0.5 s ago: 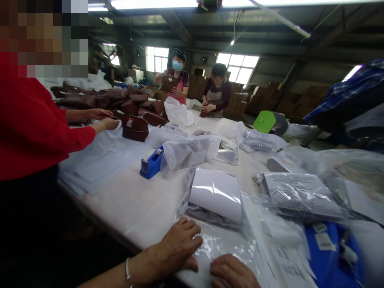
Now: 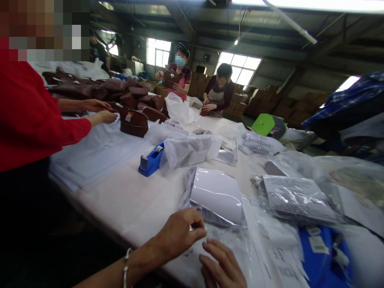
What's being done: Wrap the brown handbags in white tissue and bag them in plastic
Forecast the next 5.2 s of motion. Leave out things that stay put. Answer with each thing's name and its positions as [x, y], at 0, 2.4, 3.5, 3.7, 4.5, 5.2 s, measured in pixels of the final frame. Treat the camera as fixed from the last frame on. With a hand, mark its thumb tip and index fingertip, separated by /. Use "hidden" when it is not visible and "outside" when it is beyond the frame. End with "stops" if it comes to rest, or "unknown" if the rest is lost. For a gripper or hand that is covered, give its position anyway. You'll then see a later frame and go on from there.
white-wrapped handbag in clear plastic bag: [216, 199] [214, 196] [222, 212] [221, 212] [221, 215] [223, 210]
left hand: [204, 232]/[202, 235] [211, 257]/[205, 263] [189, 282]/[192, 280] [171, 271]/[181, 270] [173, 255]/[183, 258] [192, 237]/[195, 238]

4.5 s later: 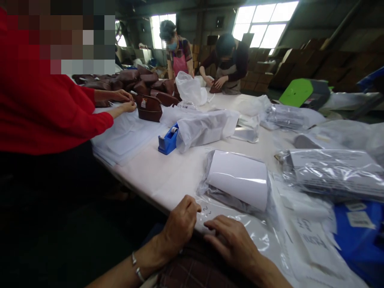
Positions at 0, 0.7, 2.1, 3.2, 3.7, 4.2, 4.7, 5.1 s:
white-wrapped handbag in clear plastic bag: [237, 183] [238, 179] [238, 175] [237, 176] [235, 174] [237, 178] [231, 173] [229, 172]
left hand: [192, 212]/[201, 215] [208, 199]/[211, 201] [203, 164]/[205, 170] [229, 177]/[229, 167] [229, 169]/[229, 169] [228, 170]/[230, 170] [203, 150]/[203, 153] [213, 151]/[210, 156]
right hand: [210, 234]/[204, 224] [238, 210]/[229, 207] [290, 200]/[282, 198] [267, 191]/[261, 199] [281, 198]/[278, 199] [276, 206]/[279, 193] [238, 184]/[241, 172] [242, 180]/[240, 166]

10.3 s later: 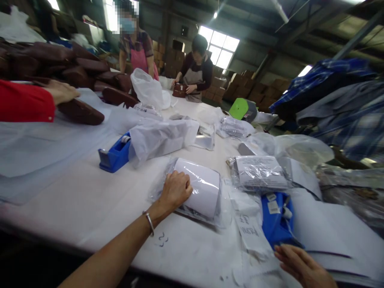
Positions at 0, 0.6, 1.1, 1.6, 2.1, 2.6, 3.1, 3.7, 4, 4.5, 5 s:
white-wrapped handbag in clear plastic bag: [195, 190] [192, 191] [192, 190] [190, 188] [193, 189] [192, 190] [188, 197] [189, 190] [192, 191] [192, 189] [193, 181]
left hand: [186, 185]/[186, 189] [186, 185]/[187, 186] [185, 185]/[185, 186] [188, 183]/[182, 181] [187, 182]/[182, 181] [176, 180]/[169, 175] [173, 175]/[169, 176] [175, 176]/[169, 177] [175, 176]/[169, 176] [178, 166]/[177, 167] [163, 190]/[173, 174]
right hand: [282, 245]/[279, 246] [208, 195]/[209, 193] [224, 168]/[222, 163] [286, 220]/[288, 225] [301, 241]/[306, 248] unknown

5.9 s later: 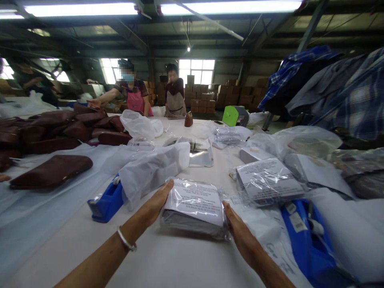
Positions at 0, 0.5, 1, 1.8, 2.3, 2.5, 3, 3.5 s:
left hand: [174, 180]/[180, 182] [174, 204]/[169, 182] [175, 208]/[178, 190] [208, 211]/[215, 201] [211, 215]/[215, 202] [209, 214]/[212, 198] [208, 216]/[211, 188] [175, 187]/[172, 179]
right hand: [226, 202]/[217, 197] [229, 201]/[224, 196] [221, 193]/[223, 191] [221, 197]/[222, 194] [224, 197]/[225, 197] [222, 193]/[225, 194] [219, 204]/[224, 195] [216, 211]/[221, 197]

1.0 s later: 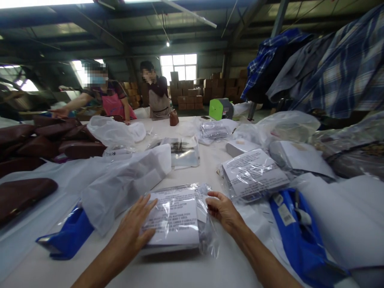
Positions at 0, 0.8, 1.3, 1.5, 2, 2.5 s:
left hand: [153, 226]/[158, 203] [191, 223]/[198, 210] [194, 228]/[198, 211] [192, 227]/[195, 207] [191, 229]/[193, 195] [150, 202]/[150, 190]
right hand: [205, 198]/[208, 194] [207, 202]/[208, 198] [208, 202]/[211, 201] [206, 199]/[211, 198] [203, 212]/[209, 199] [199, 223]/[206, 202]

